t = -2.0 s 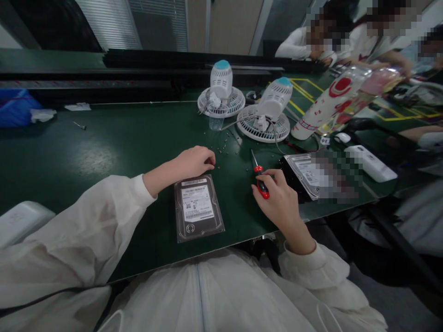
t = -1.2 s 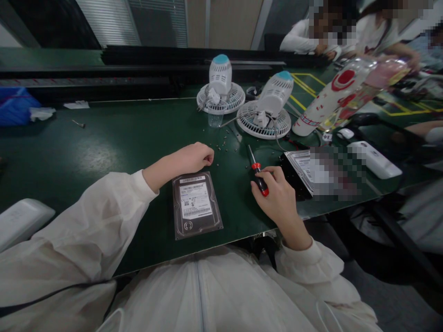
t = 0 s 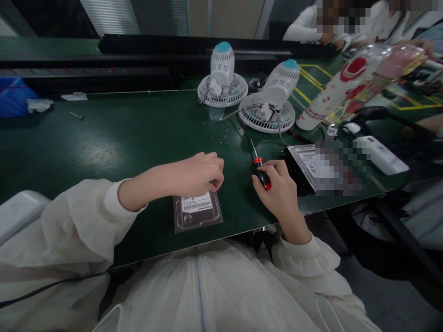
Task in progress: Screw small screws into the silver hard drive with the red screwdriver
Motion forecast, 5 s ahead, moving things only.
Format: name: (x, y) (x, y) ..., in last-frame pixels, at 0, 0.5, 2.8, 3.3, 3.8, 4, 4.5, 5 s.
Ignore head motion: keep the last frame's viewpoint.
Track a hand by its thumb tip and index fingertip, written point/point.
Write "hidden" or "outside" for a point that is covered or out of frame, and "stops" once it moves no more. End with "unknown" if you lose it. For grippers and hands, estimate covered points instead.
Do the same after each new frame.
red and black screwdriver: (260, 166) (259, 166) (244, 114) (248, 123) (243, 127) (240, 126) (228, 122) (207, 121)
left hand: (213, 184)/(210, 193) (210, 185)/(207, 193) (211, 205)/(217, 187) stops
right hand: (253, 176)/(258, 171) (253, 176)/(257, 171) (249, 123)/(274, 62) (244, 135)/(274, 78) (239, 142)/(264, 86) (244, 141)/(275, 83) (228, 140)/(241, 79) (205, 107)/(192, 87)

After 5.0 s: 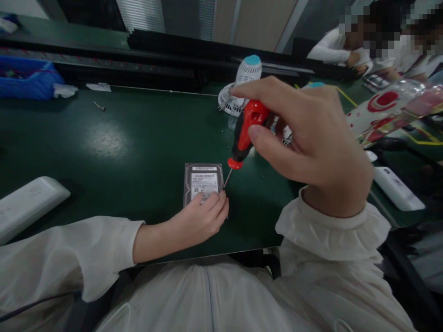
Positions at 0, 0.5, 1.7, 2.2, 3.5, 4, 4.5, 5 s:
red and black screwdriver: (242, 141) (249, 143) (254, 137) (257, 138) (249, 138) (251, 140) stops
right hand: (246, 130)/(232, 104) (252, 122)/(245, 111) (261, 111)/(244, 96) (268, 111)/(246, 92) (270, 122)/(237, 89) (263, 124)/(239, 93) (269, 131)/(238, 89) (264, 134)/(238, 101)

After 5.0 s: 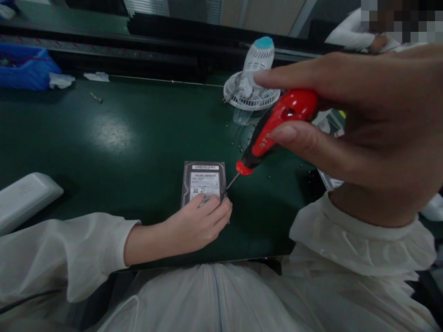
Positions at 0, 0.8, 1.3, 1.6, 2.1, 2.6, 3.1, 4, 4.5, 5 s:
red and black screwdriver: (266, 139) (269, 139) (269, 139) (264, 135) (264, 135) (266, 136) (275, 139) stops
right hand: (284, 128)/(249, 83) (287, 120)/(255, 73) (294, 120)/(256, 71) (289, 121)/(251, 63) (267, 125)/(253, 85) (274, 121)/(265, 109) (279, 137)/(258, 114) (269, 127)/(275, 112) (271, 139)/(281, 115) (280, 116)/(284, 112)

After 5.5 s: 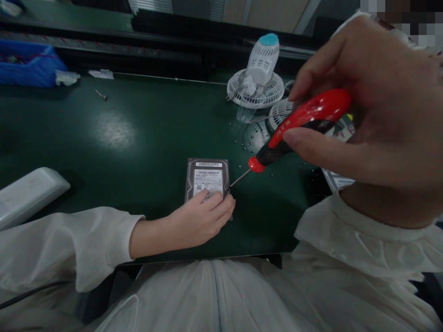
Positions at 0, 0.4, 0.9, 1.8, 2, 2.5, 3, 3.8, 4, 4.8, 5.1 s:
right hand: (279, 134)/(289, 110) (277, 129)/(282, 99) (276, 130)/(283, 109) (283, 139)/(274, 113) (274, 121)/(278, 105) (278, 136)/(275, 108) (277, 142)/(278, 110) (278, 128)/(285, 109) (273, 119)/(291, 109) (279, 128)/(278, 101) (279, 120)/(280, 93)

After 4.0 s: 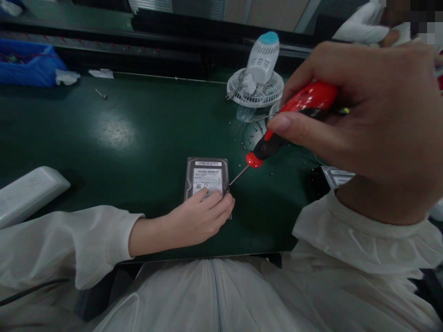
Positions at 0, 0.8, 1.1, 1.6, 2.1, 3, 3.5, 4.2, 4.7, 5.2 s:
right hand: (268, 116)/(287, 106) (274, 125)/(274, 98) (274, 117)/(277, 91) (271, 123)/(273, 108) (279, 134)/(273, 108) (278, 122)/(275, 110) (281, 130)/(273, 108) (277, 131)/(269, 109) (272, 125)/(265, 105) (270, 133)/(260, 99)

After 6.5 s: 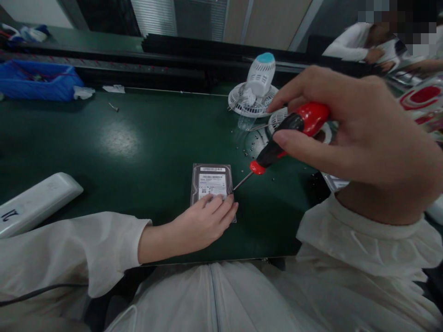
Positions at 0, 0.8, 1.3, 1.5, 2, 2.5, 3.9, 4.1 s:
right hand: (275, 135)/(269, 116) (273, 135)/(276, 124) (276, 136)/(275, 124) (276, 134)/(276, 122) (272, 135)/(272, 119) (273, 134)/(274, 117) (270, 135)/(268, 113) (279, 138)/(267, 114)

